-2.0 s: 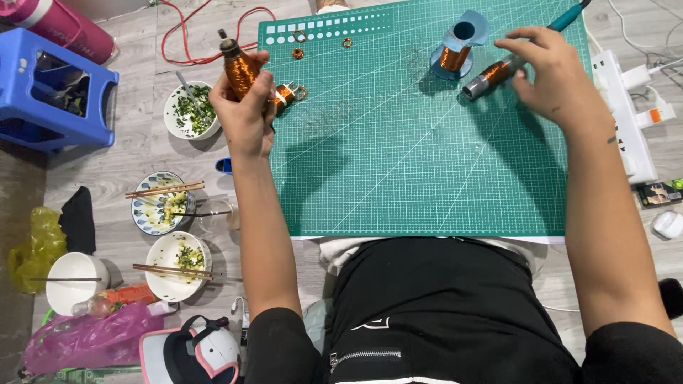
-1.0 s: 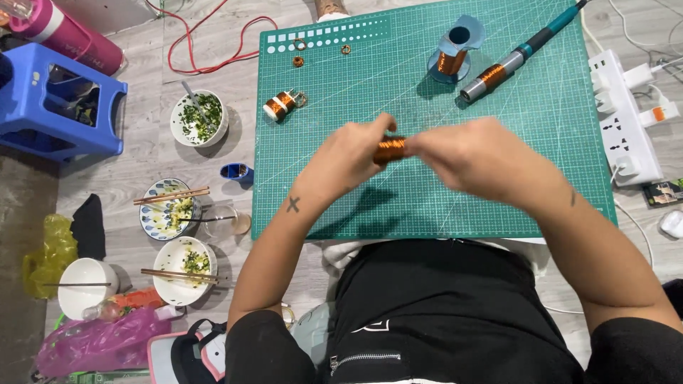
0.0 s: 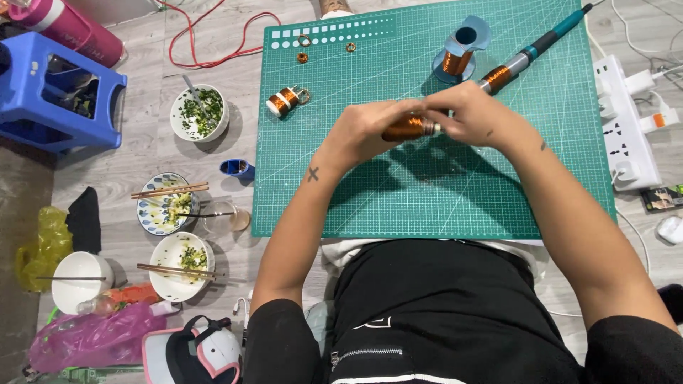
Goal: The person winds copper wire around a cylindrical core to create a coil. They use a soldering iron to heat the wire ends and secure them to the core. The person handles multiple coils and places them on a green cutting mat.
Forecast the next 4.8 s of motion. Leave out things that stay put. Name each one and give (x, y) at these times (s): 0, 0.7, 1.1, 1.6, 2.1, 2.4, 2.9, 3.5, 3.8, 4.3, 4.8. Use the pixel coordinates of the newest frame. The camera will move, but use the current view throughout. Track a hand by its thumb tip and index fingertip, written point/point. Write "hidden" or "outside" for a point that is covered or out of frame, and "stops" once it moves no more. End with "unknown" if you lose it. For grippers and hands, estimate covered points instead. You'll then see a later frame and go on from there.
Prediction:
cylindrical core wound with copper wire: (406, 128) (383, 97) (397, 112) (408, 129) (381, 96) (387, 104) (387, 105) (369, 83) (370, 82) (409, 126) (420, 124)
left hand: (413, 128)/(420, 104) (398, 114)/(393, 82) (394, 126)/(403, 97) (409, 131)/(418, 108) (402, 112)/(394, 76) (390, 111)/(394, 81) (393, 112)/(397, 83) (392, 99)/(387, 79) (382, 103)/(385, 75) (404, 146)/(410, 108) (412, 136)/(425, 103)
right hand: (431, 112)/(423, 122) (419, 123)/(413, 132) (424, 126)/(416, 132) (435, 100)/(427, 97) (449, 103)/(438, 100) (455, 98)/(442, 86) (422, 101)/(410, 77) (427, 110)/(417, 105) (427, 118)/(415, 114) (429, 108)/(417, 110) (440, 121)/(421, 115)

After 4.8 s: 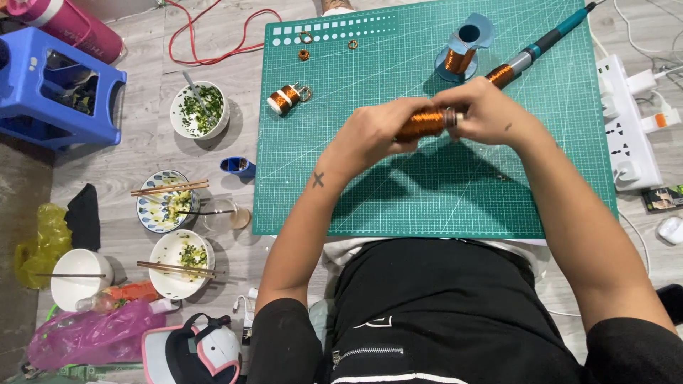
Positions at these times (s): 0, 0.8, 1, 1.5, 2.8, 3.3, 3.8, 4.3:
cylindrical core wound with copper wire: (422, 123) (420, 134) (426, 144) (365, 83) (225, 55) (88, 112) outside (133, 58)
left hand: (414, 135)/(427, 102) (401, 141)/(415, 111) (412, 158)/(434, 125) (386, 90)/(384, 65) (229, 51)/(235, 42) (65, 104)/(85, 99) outside (144, 69)/(149, 42)
right hand: (442, 120)/(423, 113) (442, 111)/(438, 107) (446, 115)/(437, 109) (470, 106)/(433, 82) (637, 97)/(624, 102) unknown

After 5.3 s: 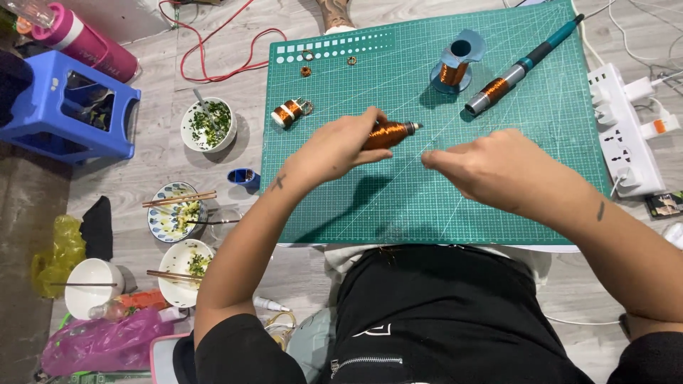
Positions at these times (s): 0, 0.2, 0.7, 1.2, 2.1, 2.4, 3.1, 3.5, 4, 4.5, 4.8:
cylindrical core wound with copper wire: (384, 134) (399, 151) (402, 128) (415, 136) (411, 93) (409, 128) (412, 148) (404, 135) (410, 131) (407, 121) (402, 117)
left hand: (387, 149)/(380, 121) (394, 162)/(393, 134) (396, 142)/(389, 104) (404, 142)/(401, 115) (413, 109)/(404, 73) (409, 141)/(410, 114) (424, 166)/(429, 111) (423, 154)/(422, 113) (425, 143)/(420, 122) (418, 131)/(416, 118) (413, 123)/(412, 111)
right hand: (447, 156)/(428, 155) (443, 141)/(423, 147) (424, 166)/(410, 167) (441, 149)/(412, 138) (431, 126)/(423, 126) (433, 134)/(430, 135) (435, 128)/(428, 129) (433, 120)/(423, 117) (433, 126)/(428, 124) (430, 125)/(426, 99) (431, 127)/(424, 97)

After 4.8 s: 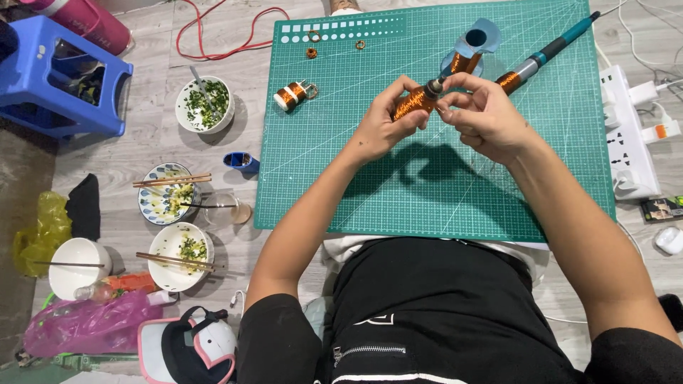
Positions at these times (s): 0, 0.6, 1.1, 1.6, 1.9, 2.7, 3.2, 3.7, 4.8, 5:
cylindrical core wound with copper wire: (415, 103) (411, 90) (418, 91) (426, 94) (424, 103) (409, 90) (426, 164) (427, 112) (380, 72) (385, 76)
left hand: (426, 111)/(425, 98) (426, 92)/(415, 69) (431, 86)/(418, 85) (428, 108)/(418, 90) (425, 122)/(426, 105) (427, 103)/(421, 100) (419, 158)/(425, 132) (426, 117)/(426, 110) (380, 68)/(394, 71) (379, 67)/(399, 67)
right hand: (444, 116)/(438, 84) (425, 121)/(430, 89) (430, 103)/(436, 81) (449, 98)/(435, 81) (450, 104)/(427, 96) (448, 102)/(438, 107) (446, 129)/(443, 126) (443, 127)/(443, 125) (450, 127)/(455, 94) (459, 96)/(462, 73)

